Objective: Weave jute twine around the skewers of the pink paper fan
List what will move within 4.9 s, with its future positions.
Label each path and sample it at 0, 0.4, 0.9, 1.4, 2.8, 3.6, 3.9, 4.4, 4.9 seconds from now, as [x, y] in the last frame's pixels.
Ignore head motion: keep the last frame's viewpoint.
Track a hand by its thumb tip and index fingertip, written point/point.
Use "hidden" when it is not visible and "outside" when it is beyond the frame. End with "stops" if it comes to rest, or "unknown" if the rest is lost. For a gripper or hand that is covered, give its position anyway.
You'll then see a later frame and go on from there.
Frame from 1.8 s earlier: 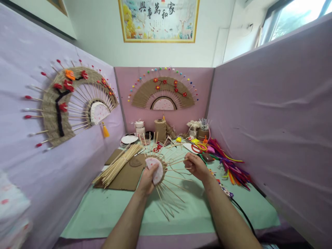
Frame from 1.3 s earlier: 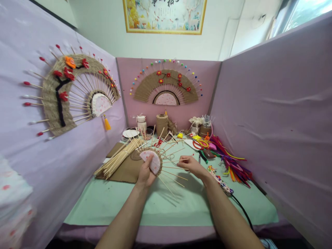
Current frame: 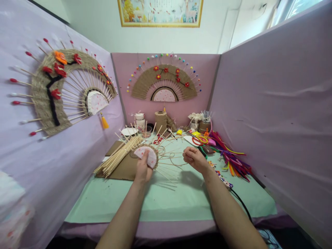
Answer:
pink paper fan with skewers: [148, 155] [149, 156] [154, 158] [149, 156] [151, 155] [155, 155] [157, 152] [159, 155] [154, 154]
jute twine strand: [173, 157] [165, 166] [167, 168] [166, 163] [167, 161] [167, 159] [169, 157] stops
left hand: [148, 150]/[147, 149] [147, 151]/[150, 149] [148, 151]/[159, 151] [142, 150]/[151, 149] [143, 151]/[150, 148] [150, 151]/[157, 148] [159, 152]/[157, 148] [167, 155]/[166, 152] [160, 152]/[161, 150]
right hand: [185, 150]/[187, 154] [169, 179]/[173, 181] [169, 185]/[172, 186] [169, 177]/[175, 179] [162, 181]/[164, 185] [162, 166]/[160, 160] [167, 159]/[165, 155] [171, 157]/[169, 156] [171, 156]/[171, 157]

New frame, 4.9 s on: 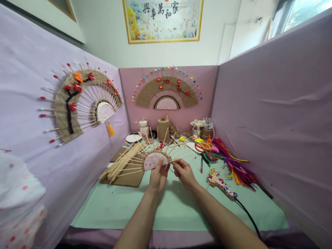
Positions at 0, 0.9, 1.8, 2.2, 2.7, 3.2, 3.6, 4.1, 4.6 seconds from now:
pink paper fan with skewers: [156, 160] [154, 159] [149, 159] [150, 160] [152, 160] [151, 160] [154, 160] [157, 161] [158, 161]
jute twine strand: [172, 162] [176, 163] [174, 158] [170, 169] [170, 168] [170, 163] [170, 171] [169, 168] [173, 167]
left hand: [162, 159]/[163, 157] [160, 158]/[160, 156] [155, 157]/[156, 158] [157, 157]/[158, 158] [160, 158]/[159, 158] [158, 158]/[157, 157] [161, 159]/[160, 158] [165, 160]/[163, 158] [166, 161]/[164, 159]
right hand: [173, 163]/[173, 163] [181, 157]/[181, 157] [182, 158]/[182, 159] [166, 181]/[168, 182] [172, 168]/[173, 171] [173, 164]/[174, 164] [172, 167]/[173, 162] [170, 168]/[168, 169] [174, 163]/[174, 165]

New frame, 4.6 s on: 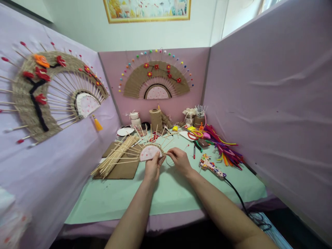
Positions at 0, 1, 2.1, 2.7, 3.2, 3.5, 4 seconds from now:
pink paper fan with skewers: [150, 152] [148, 152] [149, 152] [143, 150] [145, 150] [159, 154] [165, 157]
jute twine strand: [167, 156] [164, 157] [167, 156] [170, 149] [171, 149] [175, 149] [174, 148]
left hand: [159, 152]/[157, 150] [157, 151]/[154, 149] [158, 151]/[155, 149] [152, 149]/[150, 149] [153, 151]/[152, 150] [165, 156]/[167, 154] [172, 161]/[174, 160]
right hand: [167, 153]/[167, 154] [165, 157]/[165, 159] [169, 151]/[170, 153] [180, 143]/[180, 145] [180, 144]/[181, 146] [179, 144]/[180, 147] [175, 147]/[175, 150]

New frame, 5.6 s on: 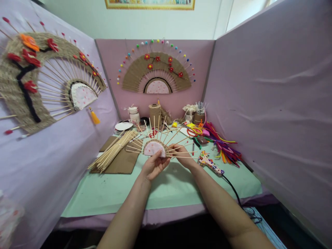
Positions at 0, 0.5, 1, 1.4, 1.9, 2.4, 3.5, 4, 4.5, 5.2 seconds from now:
pink paper fan with skewers: [155, 148] [157, 149] [150, 146] [147, 146] [148, 146] [151, 147] [164, 154] [157, 149] [155, 150] [166, 155]
jute twine strand: [168, 147] [171, 147] [171, 146] [173, 145] [174, 145] [175, 143] [176, 144] [176, 144] [176, 144] [172, 143]
left hand: [162, 151]/[165, 150] [163, 152]/[168, 149] [157, 148]/[160, 148] [155, 147]/[156, 147] [155, 147]/[156, 147] [158, 149]/[159, 148] [171, 159]/[173, 159] [165, 154]/[166, 153] [164, 153]/[163, 152] [173, 162]/[175, 159]
right hand: [167, 149]/[167, 151] [172, 145]/[173, 148] [179, 139]/[179, 139] [184, 139]/[186, 136] [186, 140]/[187, 137] [185, 136]/[187, 135] [178, 140]/[179, 139] [182, 137]/[185, 135] [188, 135]/[191, 132] [173, 144]/[175, 143]

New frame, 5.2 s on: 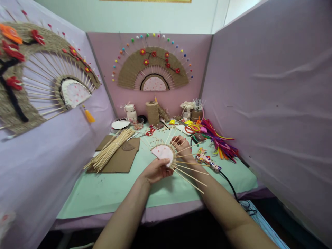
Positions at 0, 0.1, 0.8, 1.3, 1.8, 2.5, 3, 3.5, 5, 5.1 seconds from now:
pink paper fan with skewers: [163, 154] [163, 153] [162, 152] [157, 149] [158, 150] [165, 156] [161, 153] [160, 153] [159, 153] [162, 156]
jute twine strand: [169, 141] [170, 141] [174, 141] [176, 137] [178, 139] [169, 141] [171, 141] [171, 143] [174, 140] [173, 140]
left hand: [171, 160]/[173, 157] [170, 160]/[173, 157] [171, 160]/[173, 156] [165, 154]/[167, 151] [165, 156]/[167, 153] [170, 160]/[175, 160] [169, 160]/[170, 154] [165, 152]/[167, 154] [164, 154]/[167, 153] [166, 157]/[170, 156]
right hand: [171, 142]/[172, 141] [171, 141]/[173, 141] [176, 137]/[178, 137] [185, 132]/[187, 129] [190, 132]/[192, 128] [171, 142]/[172, 141] [173, 140]/[174, 140] [175, 139]/[175, 139] [183, 134]/[184, 133] [178, 137]/[179, 136]

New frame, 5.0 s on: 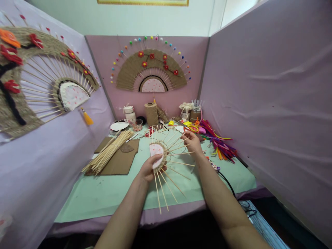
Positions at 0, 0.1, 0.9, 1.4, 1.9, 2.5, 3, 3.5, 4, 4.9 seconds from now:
pink paper fan with skewers: [158, 154] [161, 157] [165, 160] [158, 155] [159, 156] [168, 164] [162, 157] [161, 162] stops
jute twine strand: [173, 141] [172, 141] [168, 142] [174, 140] [176, 141] [162, 144] [168, 143] [166, 144] [165, 144] [172, 143]
left hand: [163, 156]/[166, 154] [165, 158]/[169, 157] [170, 165]/[173, 162] [163, 158]/[165, 155] [164, 159]/[166, 156] [171, 171]/[175, 167] [159, 149]/[167, 153] [162, 156]/[161, 154] [168, 157]/[168, 156] [166, 156]/[166, 152]
right hand: [182, 135]/[183, 134] [177, 138]/[178, 137] [173, 140]/[174, 140] [184, 133]/[186, 132] [187, 133]/[190, 130] [167, 144]/[169, 143] [171, 142]/[172, 141] [170, 142]/[171, 142] [172, 140]/[173, 140] [182, 134]/[185, 132]

